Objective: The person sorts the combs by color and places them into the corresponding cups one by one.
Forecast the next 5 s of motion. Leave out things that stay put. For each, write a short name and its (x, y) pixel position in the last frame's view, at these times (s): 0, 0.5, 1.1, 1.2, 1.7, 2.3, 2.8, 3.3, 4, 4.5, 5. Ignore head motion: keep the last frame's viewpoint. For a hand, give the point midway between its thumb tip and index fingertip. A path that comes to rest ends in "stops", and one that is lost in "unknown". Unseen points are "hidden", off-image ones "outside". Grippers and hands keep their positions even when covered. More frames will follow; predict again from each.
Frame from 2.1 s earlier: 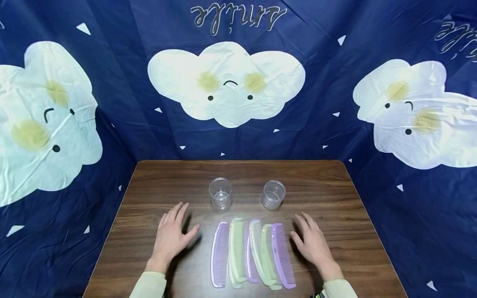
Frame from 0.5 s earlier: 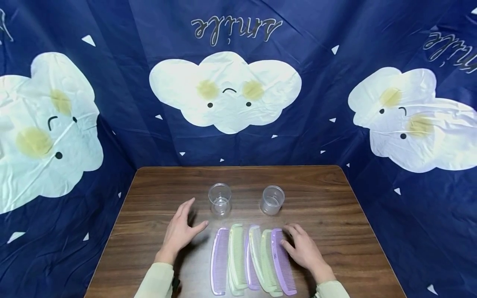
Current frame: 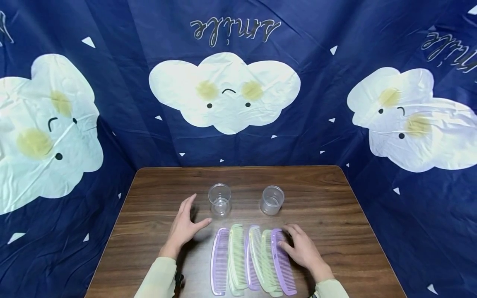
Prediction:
left hand: (197, 207) (201, 205) (203, 204) (202, 204) (204, 203) (206, 200) (210, 199) (212, 199) stops
right hand: (275, 236) (272, 236) (270, 238) (270, 239) (268, 239) (268, 240) (268, 240) (269, 240) (270, 244) stops

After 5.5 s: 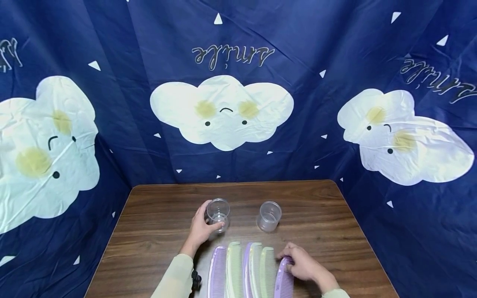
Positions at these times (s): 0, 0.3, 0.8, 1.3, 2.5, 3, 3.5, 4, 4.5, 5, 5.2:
purple comb: (284, 284) (283, 283) (277, 281) (277, 280) (267, 260) (266, 249) (268, 238) (263, 231) (261, 226) (258, 219) (255, 216)
right hand: (275, 265) (277, 266) (275, 265) (275, 265) (277, 251) (278, 242) (278, 231) (273, 225) (270, 221) (267, 213) (264, 210)

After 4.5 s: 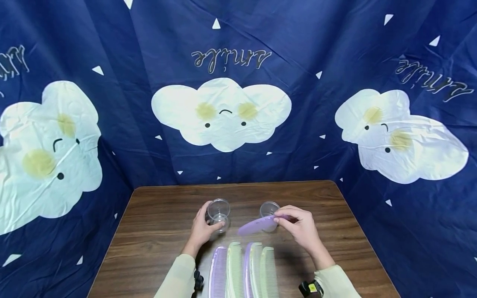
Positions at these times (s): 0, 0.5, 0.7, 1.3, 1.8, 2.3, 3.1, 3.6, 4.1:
purple comb: (260, 224) (257, 217) (254, 214) (248, 210) (243, 206) (240, 205) (236, 200) (234, 200) (231, 201)
right hand: (269, 219) (266, 211) (263, 209) (256, 203) (249, 200) (246, 197) (236, 191) (233, 189) (230, 188)

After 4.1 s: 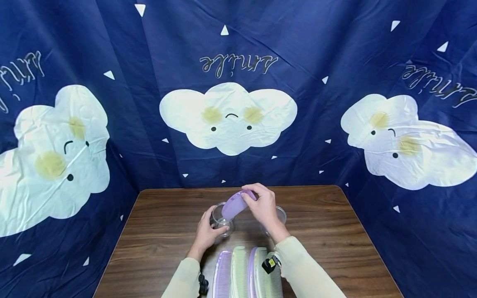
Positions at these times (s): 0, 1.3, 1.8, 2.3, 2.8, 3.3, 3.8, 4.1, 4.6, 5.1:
purple comb: (236, 204) (230, 210) stops
right hand: (236, 191) (226, 194) (225, 196) (224, 198) (224, 198) (224, 198) (233, 200) (238, 201) (242, 209) (242, 216)

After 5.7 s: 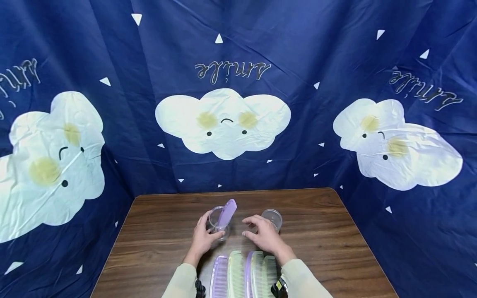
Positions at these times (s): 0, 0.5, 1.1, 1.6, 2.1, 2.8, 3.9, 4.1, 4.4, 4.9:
right hand: (236, 229) (238, 235) (241, 242) (245, 248) (246, 251) (248, 258) (251, 263) (252, 263) stops

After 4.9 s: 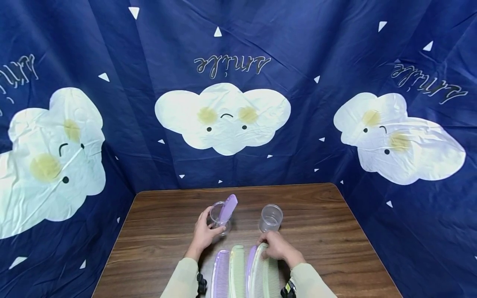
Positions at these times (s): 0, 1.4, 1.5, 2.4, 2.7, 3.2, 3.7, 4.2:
light green comb: (257, 276) (257, 272) (258, 272) (258, 270) (258, 268) (255, 255) (252, 240) (254, 236)
right hand: (254, 255) (255, 250) (256, 250) (258, 249) (258, 246) (259, 238) (262, 229) (262, 224)

